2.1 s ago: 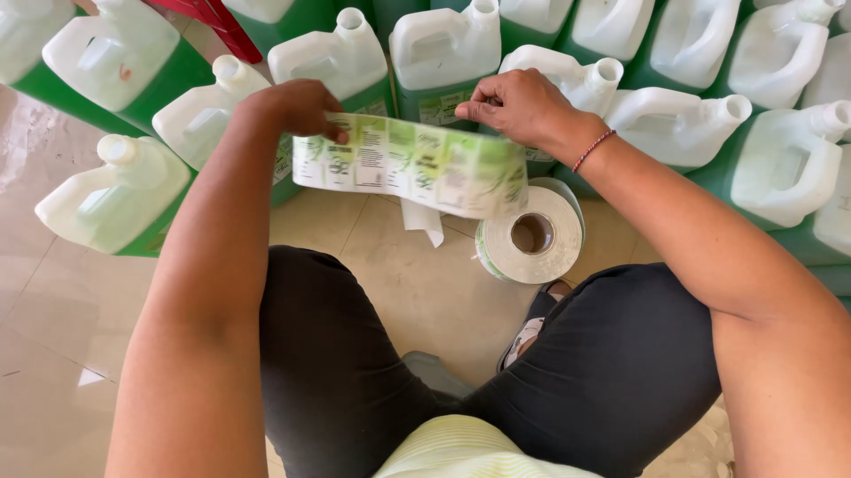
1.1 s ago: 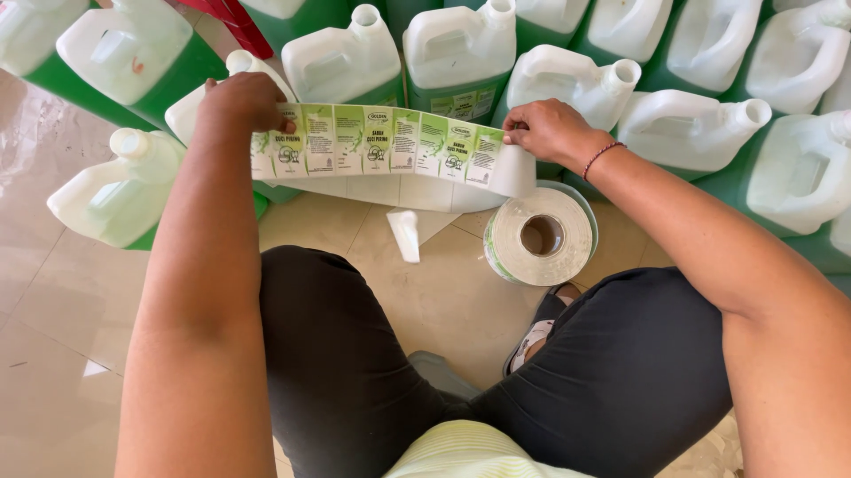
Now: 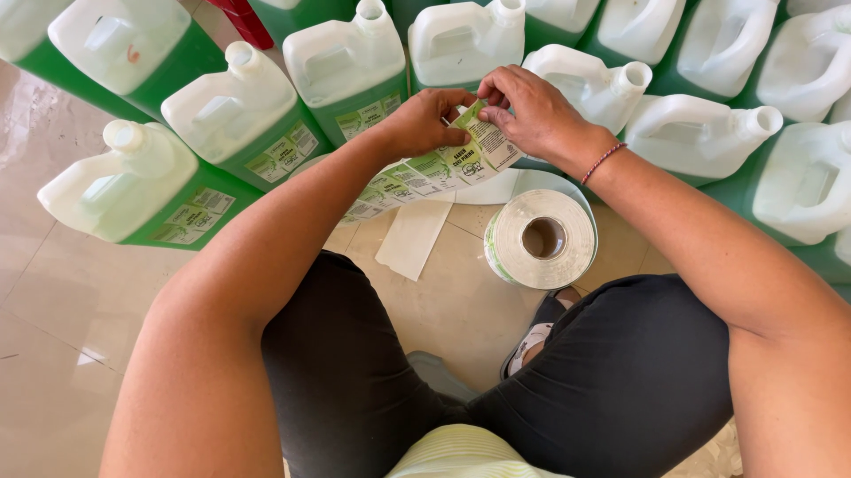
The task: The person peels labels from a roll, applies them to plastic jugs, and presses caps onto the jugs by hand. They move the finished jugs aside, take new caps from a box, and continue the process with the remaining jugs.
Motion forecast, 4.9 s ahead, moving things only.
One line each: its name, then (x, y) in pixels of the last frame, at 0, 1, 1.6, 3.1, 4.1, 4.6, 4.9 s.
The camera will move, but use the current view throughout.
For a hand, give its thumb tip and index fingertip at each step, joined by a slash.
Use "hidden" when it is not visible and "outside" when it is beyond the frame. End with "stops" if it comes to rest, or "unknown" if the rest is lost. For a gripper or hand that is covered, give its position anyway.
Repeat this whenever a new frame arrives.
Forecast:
strip of label backing paper: (399, 183) (406, 187) (416, 195) (417, 199) (433, 216) (423, 212) (434, 234)
green and white soap label: (472, 153) (478, 145) (486, 142) (468, 138) (597, 378) (601, 385) (620, 313)
left hand: (468, 143)/(476, 105) (464, 141)/(492, 100) (473, 142)/(495, 98) (465, 77)/(466, 97) (471, 108)/(456, 124) (461, 151)/(447, 156) (503, 206)/(488, 199)
right hand: (483, 115)/(487, 100) (490, 107)/(497, 97) (492, 100)/(498, 90) (482, 105)/(484, 95) outside/(755, 472) outside (695, 398)/(718, 367)

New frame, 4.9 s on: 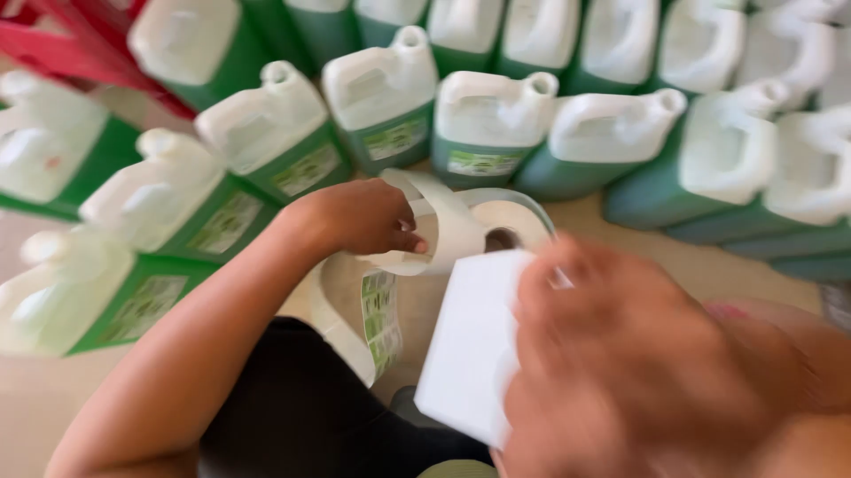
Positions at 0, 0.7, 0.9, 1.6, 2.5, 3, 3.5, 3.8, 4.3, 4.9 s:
strip of label backing paper: (386, 272) (426, 189) stops
green and white soap label: (476, 345) (595, 126) (612, 136) (562, 195) (551, 171) (551, 170) (552, 170) (550, 168) (548, 168) (544, 163)
left hand: (419, 242)/(410, 236) (549, 177)/(537, 161) (562, 146)/(555, 130) (537, 186)/(528, 189) (531, 160)/(518, 170) (531, 155)/(518, 168) (530, 152)/(516, 169) (529, 152)/(514, 166) (525, 154)/(511, 166) (495, 182)/(497, 174)
right hand: (550, 413)/(561, 380) (667, 86)/(677, 63) (677, 104)/(690, 78) (596, 186)/(599, 176) (585, 159)/(588, 158) (583, 157)/(587, 156) stops

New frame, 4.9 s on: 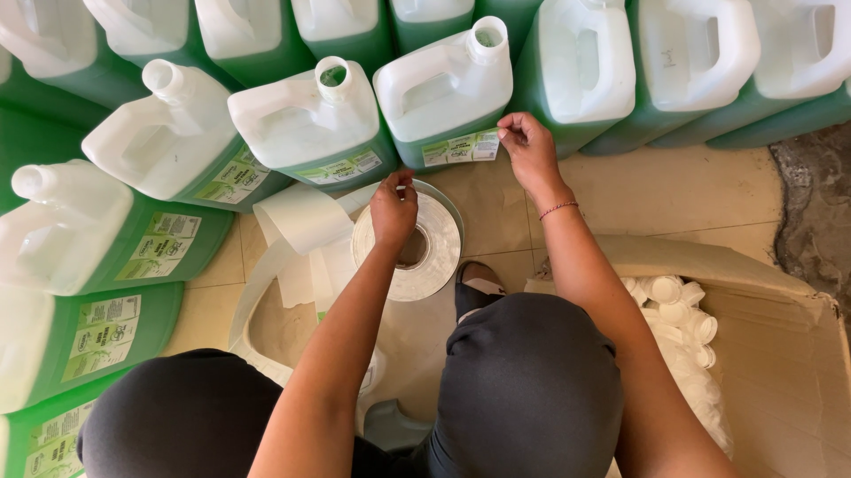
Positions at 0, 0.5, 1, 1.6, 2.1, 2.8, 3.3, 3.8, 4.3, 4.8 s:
left hand: (409, 186)/(411, 174) (415, 183)/(426, 164) (416, 185)/(423, 161) (406, 188)/(429, 161) (390, 187)/(430, 161) (389, 192)/(435, 161) (397, 197)/(439, 167) (418, 193)/(454, 167) (441, 185)/(471, 167) (454, 170)/(475, 152)
right hand: (500, 132)/(502, 128) (500, 133)/(500, 127) (487, 152)/(498, 124) (493, 150)/(502, 128) (495, 146)/(501, 139) (499, 144)/(504, 139) (499, 142)/(502, 136) (502, 141)/(506, 137) (504, 145)/(505, 140) (504, 150)/(506, 133)

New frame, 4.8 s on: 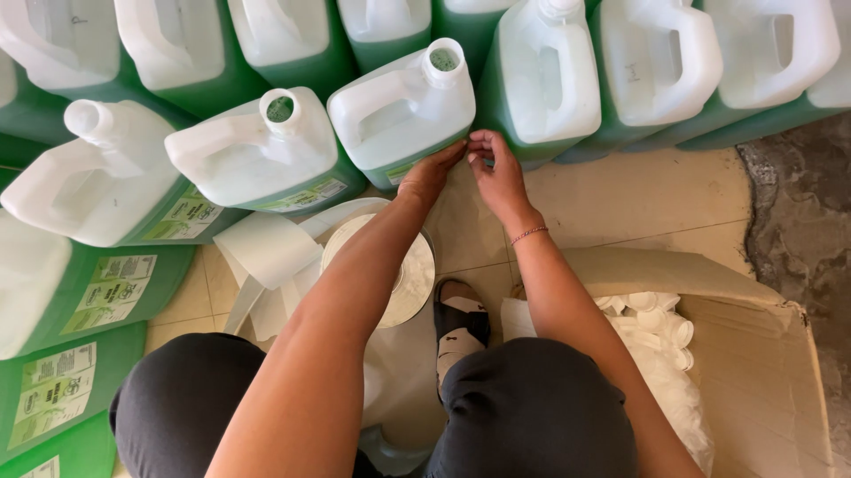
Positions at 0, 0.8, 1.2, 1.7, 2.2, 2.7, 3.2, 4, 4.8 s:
green and white soap label: (425, 163) (432, 158) (421, 162) (426, 163) (431, 160) (432, 161) (436, 177) (431, 179) (433, 168)
left hand: (422, 177)/(444, 156) (433, 197)/(443, 184) (421, 189)/(448, 164) (409, 191)/(442, 164) (409, 192)/(443, 166) (405, 189)/(444, 163) (401, 192)/(442, 164) (392, 192)/(430, 165) (404, 192)/(445, 164)
right hand: (471, 157)/(473, 138) (471, 166)/(474, 143) (473, 168)/(477, 130) (476, 167)/(476, 133) (474, 147)/(477, 143) (470, 154)/(476, 151) (466, 173)/(473, 175) (472, 175)/(477, 173) (473, 159)/(477, 158)

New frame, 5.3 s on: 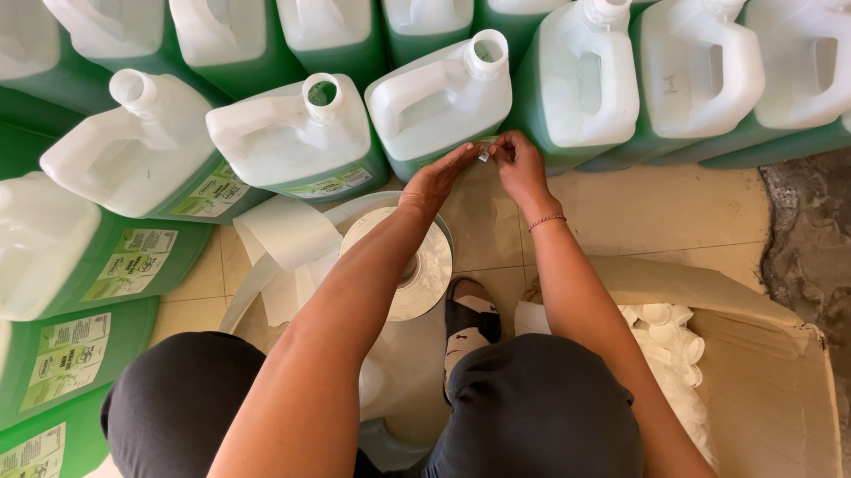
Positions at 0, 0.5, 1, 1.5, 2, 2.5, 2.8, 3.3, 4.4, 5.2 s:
cardboard box of caps: (698, 380) (698, 380) (698, 380) (698, 380) (698, 380) (698, 380) (698, 380) (698, 380) (681, 377) (716, 358)
left hand: (436, 182)/(475, 157) (444, 170)/(475, 152) (450, 152)/(466, 136) (430, 195)/(439, 180) (424, 205)/(443, 195) (386, 213)/(404, 202) (385, 226)/(400, 215) (560, 314)/(588, 291) (532, 249)/(573, 224) (533, 264)/(574, 233)
right hand: (493, 148)/(497, 147) (498, 146)/(500, 141) (499, 157)/(503, 134) (497, 145)/(486, 144) (464, 168)/(451, 162) (428, 195)/(414, 186) (458, 196)/(442, 185) (654, 239)/(648, 224) (607, 295)/(641, 277) (625, 273)/(627, 261)

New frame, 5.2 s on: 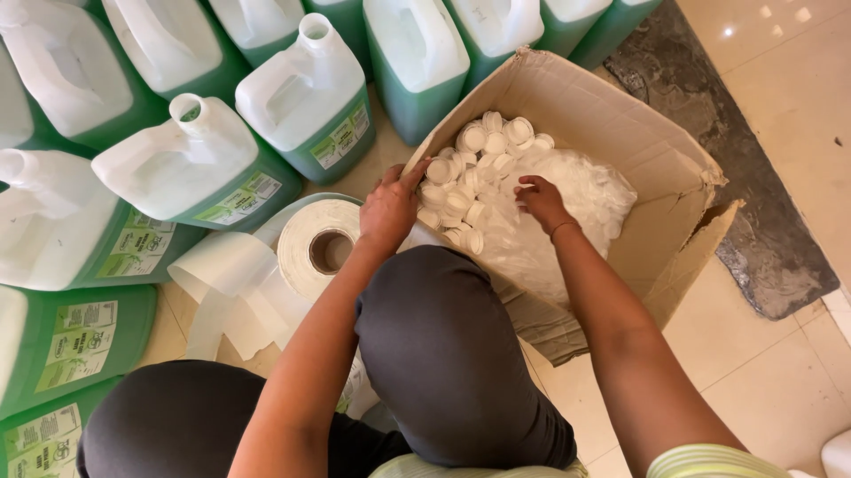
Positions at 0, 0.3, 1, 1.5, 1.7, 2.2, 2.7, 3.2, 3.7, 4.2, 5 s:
handful of translucent inner caps: hidden (487, 183) (493, 186) (497, 188) (500, 167) (475, 167) (428, 144) (253, 26) (265, 36) (283, 35) (285, 31)
single translucent inner cap: hidden hidden hidden hidden hidden (492, 146) (468, 106) outside (289, 24) (305, 25) (309, 20)
left hand: (410, 195)/(429, 156) (411, 197)/(428, 163) (480, 208)/(493, 189) (491, 172)/(490, 186) (474, 140)/(491, 156) (461, 142)/(491, 143) (417, 110)/(441, 106) (264, 18)/(264, 12) (269, 28)/(277, 12) (307, 31)/(291, 18) (304, 32)/(292, 20)
right hand: (519, 191)/(518, 182) (476, 185)/(493, 168) (489, 203)/(488, 191) (506, 162)/(491, 167) (516, 144)/(490, 142) (502, 145)/(484, 122) (458, 103)/(458, 90) (292, 2)/outside (308, 27)/outside (318, 32)/(307, 5) (317, 30)/(314, 17)

